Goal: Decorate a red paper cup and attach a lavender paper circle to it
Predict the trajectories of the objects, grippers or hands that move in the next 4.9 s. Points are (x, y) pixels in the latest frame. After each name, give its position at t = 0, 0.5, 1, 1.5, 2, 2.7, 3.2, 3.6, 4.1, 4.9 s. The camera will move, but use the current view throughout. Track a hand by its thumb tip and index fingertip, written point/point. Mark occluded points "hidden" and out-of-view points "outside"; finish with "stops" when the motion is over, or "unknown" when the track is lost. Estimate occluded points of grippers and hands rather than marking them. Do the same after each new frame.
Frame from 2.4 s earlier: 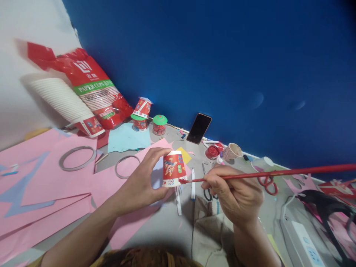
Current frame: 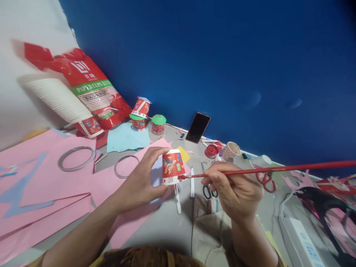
red patterned paper cup: (173, 167) (174, 167) (172, 163) (170, 160) (170, 160) (172, 162) stops
long red paintbrush: (270, 170) (273, 170) (286, 170) (284, 183) (274, 183) (274, 171) (274, 173) (275, 173) (276, 175) (278, 176)
left hand: (167, 181)/(172, 151) (169, 180)/(172, 150) (167, 178)/(167, 142) (168, 174)/(163, 141) (163, 179)/(163, 142) (167, 180)/(167, 145) stops
right hand: (208, 170)/(204, 180) (209, 168)/(204, 179) (237, 161)/(229, 166) (225, 168)/(221, 174) (219, 174)/(217, 179) (218, 168)/(213, 174) (214, 170)/(211, 176) stops

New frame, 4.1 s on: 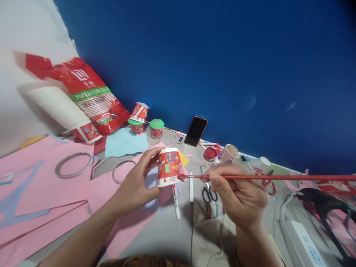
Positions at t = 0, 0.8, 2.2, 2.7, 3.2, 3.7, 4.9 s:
red patterned paper cup: (170, 167) (170, 167) (169, 165) (164, 157) (155, 153) (155, 159) (183, 186)
long red paintbrush: (270, 177) (271, 179) (289, 178) (318, 166) (224, 134) (224, 130) (224, 130)
left hand: (164, 185)/(165, 149) (166, 184)/(165, 150) (167, 180)/(161, 147) (162, 168)/(155, 142) (151, 152)/(150, 144) (148, 160)/(156, 153) (181, 207)/(183, 166)
right hand: (210, 174)/(207, 180) (211, 175)/(207, 181) (229, 166)/(224, 172) (248, 148)/(240, 151) (216, 142)/(215, 146) (222, 138)/(223, 140) (181, 216)/(188, 169)

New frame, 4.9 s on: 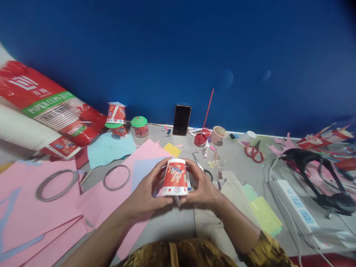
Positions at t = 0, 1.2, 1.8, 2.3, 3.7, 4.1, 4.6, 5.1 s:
red patterned paper cup: (175, 178) (159, 160) (162, 160) (145, 156) (172, 179) (166, 171) (161, 164) (158, 163)
left hand: (176, 198)/(173, 159) (162, 171)/(149, 149) (162, 174)/(150, 149) (143, 160)/(144, 152) (167, 194)/(171, 158) (164, 182)/(165, 156) (160, 174)/(156, 151) (157, 174)/(150, 150)
right hand: (177, 206)/(179, 160) (185, 175)/(181, 177) (181, 178)/(178, 180) (184, 173)/(187, 178) (179, 192)/(177, 160) (179, 182)/(180, 160) (184, 175)/(188, 170) (188, 177)/(185, 167)

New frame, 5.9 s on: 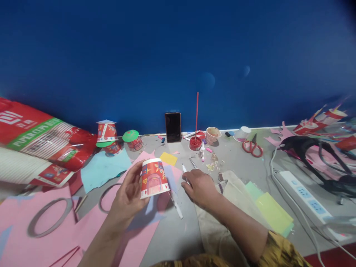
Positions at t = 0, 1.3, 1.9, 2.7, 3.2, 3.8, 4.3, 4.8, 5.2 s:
red patterned paper cup: (154, 178) (170, 190) (168, 186) (169, 186) (166, 179) (187, 183) (186, 207) (169, 192) (152, 177)
left hand: (153, 191)/(143, 163) (169, 204)/(162, 169) (166, 201)/(160, 171) (168, 202)/(161, 171) (169, 192)/(151, 173) (171, 199)/(161, 180) (170, 213)/(176, 203) (165, 208)/(165, 174) (153, 186)/(143, 163)
right hand: (184, 183)/(183, 178) (174, 203)/(173, 169) (172, 207)/(175, 165) (178, 192)/(178, 166) (185, 176)/(188, 178) (190, 173)/(190, 175) (186, 187)/(189, 188) (190, 175)/(189, 178) (183, 185)/(187, 177)

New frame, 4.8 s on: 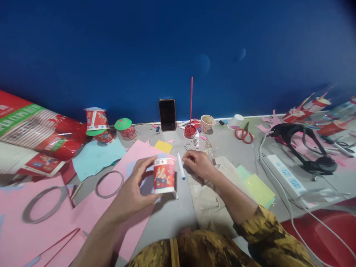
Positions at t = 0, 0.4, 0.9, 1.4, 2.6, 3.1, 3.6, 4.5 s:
red patterned paper cup: (164, 176) (147, 163) (147, 163) (156, 168) (158, 172) stops
white marker with blue end: (181, 166) (181, 166) (183, 160) (196, 168) (188, 180) (187, 180) (187, 180) (190, 179)
left hand: (160, 190)/(159, 159) (148, 171)/(137, 150) (147, 173)/(138, 152) (153, 180)/(151, 156) (156, 183)/(154, 157) stops
right hand: (184, 161)/(183, 164) (178, 171)/(181, 163) (183, 165)/(176, 159) (185, 167)/(179, 167) (177, 177)/(173, 182) (175, 177)/(173, 181) (175, 177)/(172, 182) (177, 177)/(173, 181)

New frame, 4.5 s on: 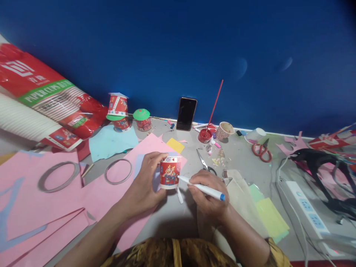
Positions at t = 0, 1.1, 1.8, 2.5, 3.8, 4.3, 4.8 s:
white marker with blue end: (202, 188) (191, 193) (200, 190) (203, 186) (202, 186) (199, 190) (195, 190)
left hand: (164, 182)/(170, 157) (165, 186)/(175, 160) (164, 187)/(175, 161) (164, 186)/(173, 160) (164, 188)/(174, 161) stops
right hand: (191, 184)/(187, 187) (182, 192)/(178, 194) (190, 185)/(186, 191) (194, 181)/(191, 187) (191, 182)/(187, 188) (188, 185)/(184, 191) (185, 186)/(182, 192)

